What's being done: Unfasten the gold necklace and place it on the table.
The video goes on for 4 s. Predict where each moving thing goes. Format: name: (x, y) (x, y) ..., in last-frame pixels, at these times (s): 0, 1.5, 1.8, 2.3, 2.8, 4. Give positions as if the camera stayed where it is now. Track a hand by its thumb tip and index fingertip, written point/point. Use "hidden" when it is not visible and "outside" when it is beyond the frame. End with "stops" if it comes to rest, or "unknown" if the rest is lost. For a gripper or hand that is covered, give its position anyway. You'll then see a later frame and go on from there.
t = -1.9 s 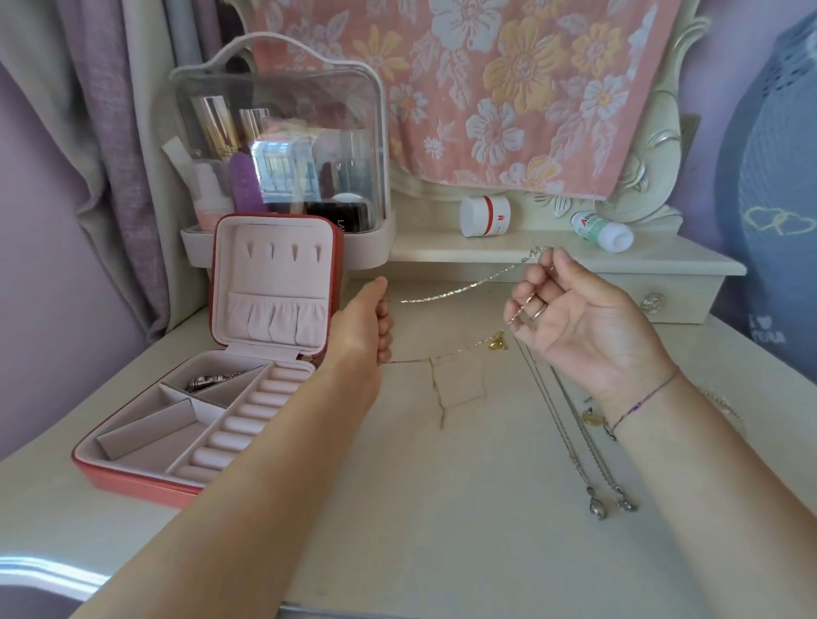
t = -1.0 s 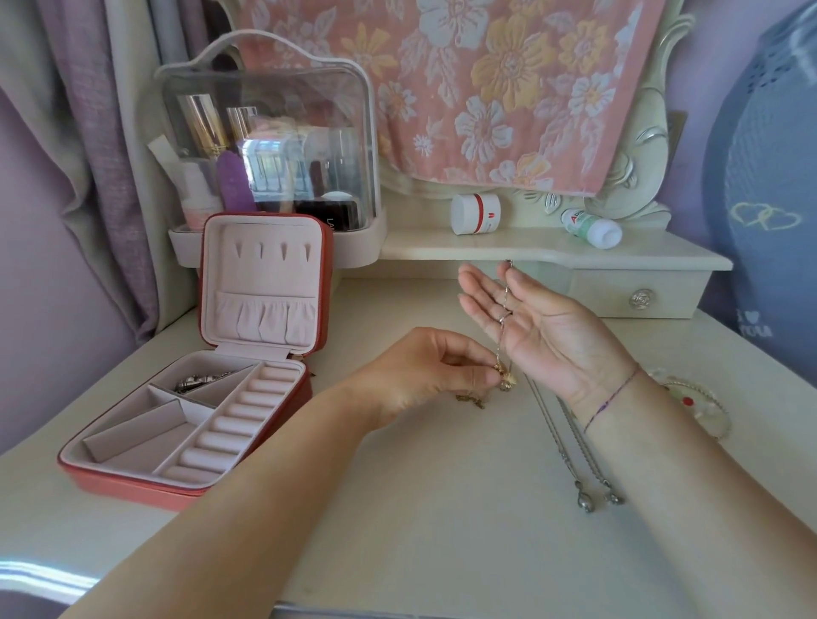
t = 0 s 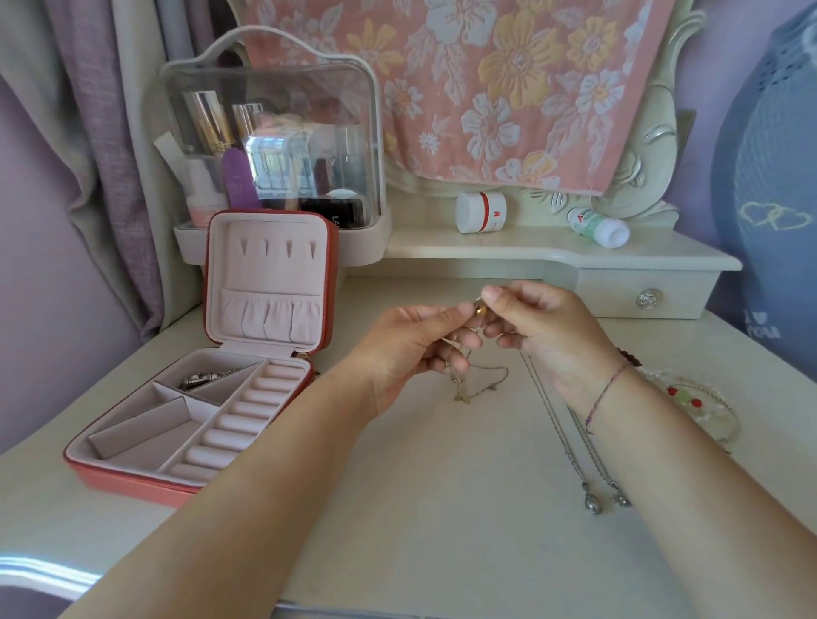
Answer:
gold chain necklace: (470, 347) (463, 330) (478, 348) (492, 363) (482, 365) (470, 347)
left hand: (475, 313)/(484, 324) (412, 292)/(416, 304) (417, 281)/(427, 299) (469, 320)/(490, 336) (492, 327)/(491, 332) (476, 315)/(478, 321)
right hand: (483, 287)/(480, 301) (515, 269)/(514, 291) (512, 270)/(514, 297) (514, 262)/(510, 295) (477, 292)/(491, 325) (480, 296)/(477, 306)

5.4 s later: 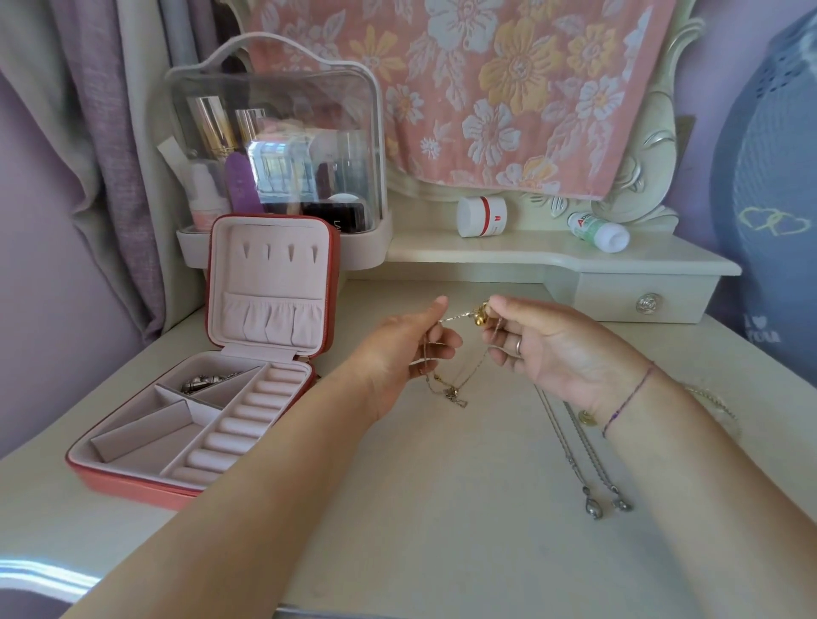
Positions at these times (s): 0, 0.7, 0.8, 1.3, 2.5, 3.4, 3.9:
gold chain necklace: (465, 345) (474, 358) (474, 359) (469, 358) (462, 333) (468, 350) (474, 352)
left hand: (448, 297)/(436, 335) (469, 319)/(474, 322) (470, 323)/(474, 325) (465, 327)/(474, 332) (448, 298)/(439, 320) (474, 319)/(472, 320) (462, 308)/(468, 315)
right hand: (484, 305)/(483, 312) (465, 328)/(468, 328) (466, 321)/(465, 322) (470, 315)/(468, 324) (498, 285)/(494, 297) (470, 306)/(472, 317) (476, 309)/(479, 326)

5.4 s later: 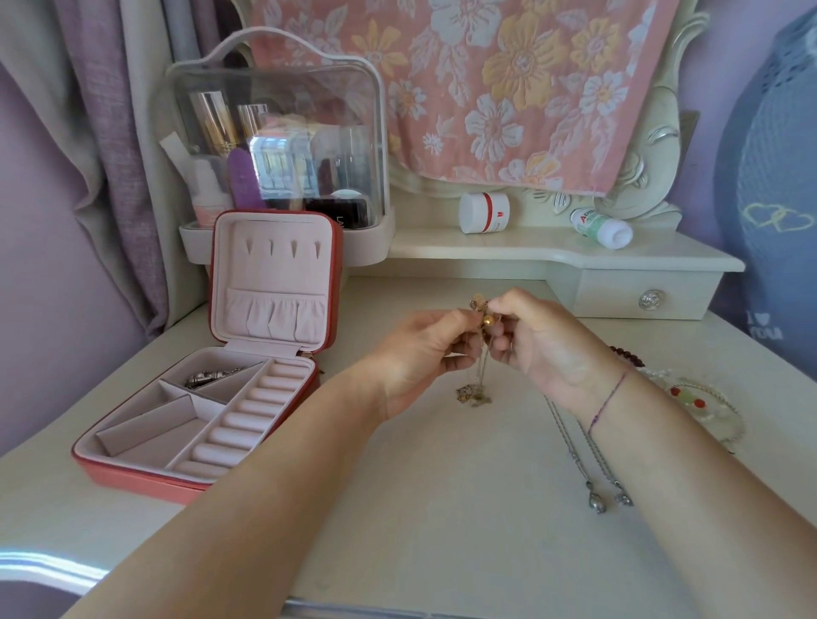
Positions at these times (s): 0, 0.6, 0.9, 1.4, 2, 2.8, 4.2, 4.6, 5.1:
gold chain necklace: (481, 351) (476, 341) (464, 340) (462, 343) (470, 340) (483, 342) (429, 372) (451, 349) (471, 370)
left hand: (478, 316)/(493, 332) (469, 293)/(473, 313) (453, 277)/(454, 306) (458, 282)/(454, 310) (437, 270)/(433, 298) (437, 282)/(427, 309) (439, 253)/(475, 253) (434, 278)/(453, 284) (482, 330)/(489, 324)
right hand: (481, 306)/(486, 314) (495, 285)/(498, 294) (506, 276)/(510, 293) (505, 273)/(506, 291) (477, 315)/(485, 334) (519, 285)/(524, 306) (427, 399)/(421, 376) (475, 305)/(452, 321) (495, 291)/(466, 303)

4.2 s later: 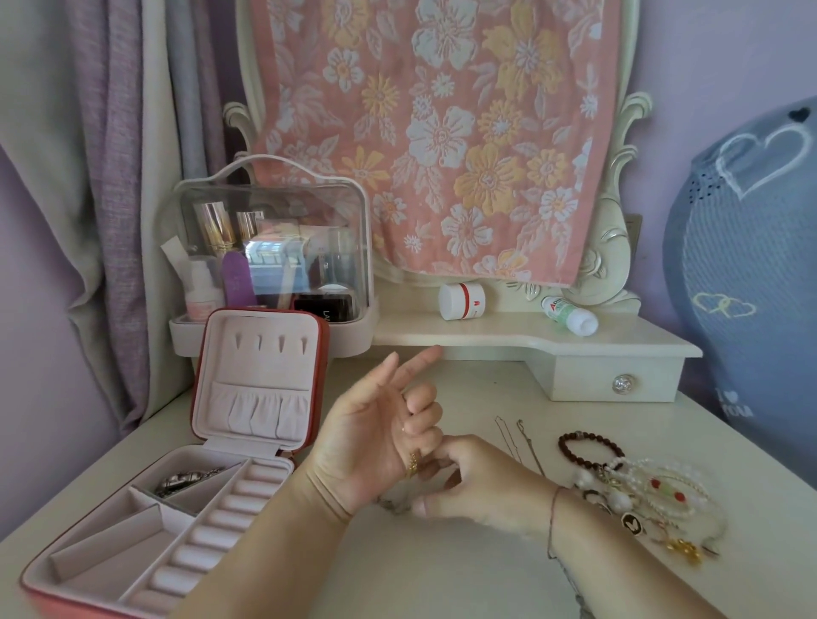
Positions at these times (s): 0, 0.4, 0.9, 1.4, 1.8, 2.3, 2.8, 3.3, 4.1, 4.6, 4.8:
gold chain necklace: (411, 475) (432, 447) (453, 469) (454, 468) (456, 470) (449, 466) (447, 465) (451, 467) (445, 457) stops
left hand: (416, 361)/(452, 352) (415, 376)/(434, 378) (461, 428)/(469, 418) (451, 418)/(455, 428) (460, 423)/(467, 426) (445, 403)/(454, 429) (445, 394)/(444, 430) (452, 417)/(456, 419) (415, 375)/(433, 376) (427, 393)/(451, 377) (425, 406)/(452, 375)
right hand: (409, 502)/(403, 476) (454, 402)/(433, 419) (472, 390)/(446, 400) (476, 383)/(453, 394) (474, 384)/(450, 396) (455, 414)/(445, 403) (458, 407)/(458, 407) (466, 409)/(468, 414) (461, 410)/(458, 419) (461, 412)/(457, 412) (458, 425)/(458, 424)

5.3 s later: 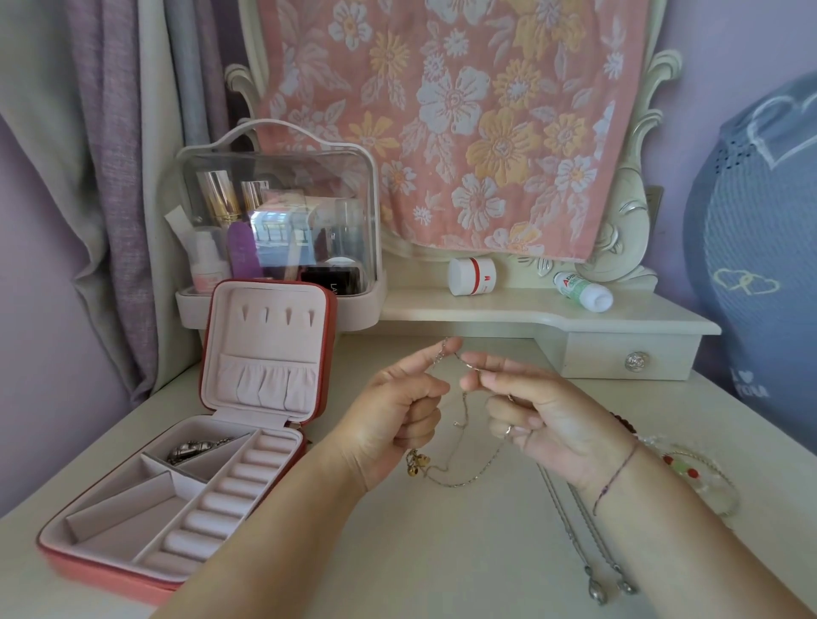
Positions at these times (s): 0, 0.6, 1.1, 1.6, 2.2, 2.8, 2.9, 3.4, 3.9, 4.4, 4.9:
gold chain necklace: (454, 426) (446, 409) (443, 395) (440, 420) (422, 421) (445, 417) (451, 417) (466, 424) (465, 427) (463, 424) (457, 422)
left hand: (444, 390)/(467, 346) (388, 342)/(407, 315) (382, 339)/(398, 305) (390, 334)/(412, 305) (431, 344)/(457, 322) (400, 365)/(424, 362) (410, 362)/(432, 365) (444, 359)/(447, 402) (472, 397)/(476, 387) (455, 371)/(467, 386) (447, 357)/(456, 379)
right hand: (479, 379)/(455, 360) (482, 377)/(463, 394) (496, 374)/(493, 356) (473, 406)/(469, 393) (413, 453)/(415, 435) (453, 391)/(449, 379) (463, 378)/(450, 370) (469, 384)/(450, 364) (466, 385)/(458, 360) (476, 384)/(485, 368) (457, 388)/(458, 383)

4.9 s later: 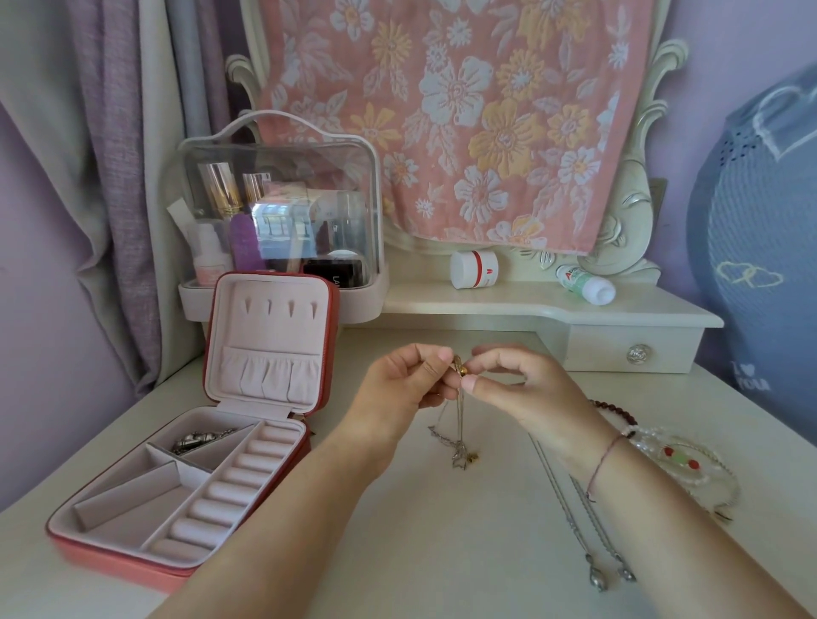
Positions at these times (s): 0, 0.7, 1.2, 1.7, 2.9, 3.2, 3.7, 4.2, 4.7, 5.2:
left hand: (450, 348)/(459, 370) (455, 359)/(469, 354) (456, 352)/(461, 380) (460, 354)/(461, 390) (452, 365)/(463, 351) (456, 368)/(464, 357) (455, 351)/(457, 380) (443, 345)/(442, 387) (456, 350)/(452, 386) (466, 364)/(456, 389)
right hand: (459, 379)/(460, 375) (462, 373)/(459, 367) (478, 366)/(481, 367) (454, 380)/(459, 388) (473, 369)/(472, 369) (464, 364)/(468, 369) (450, 384)/(452, 383) (467, 368)/(471, 372) (461, 380)/(458, 385) (465, 384)/(472, 391)

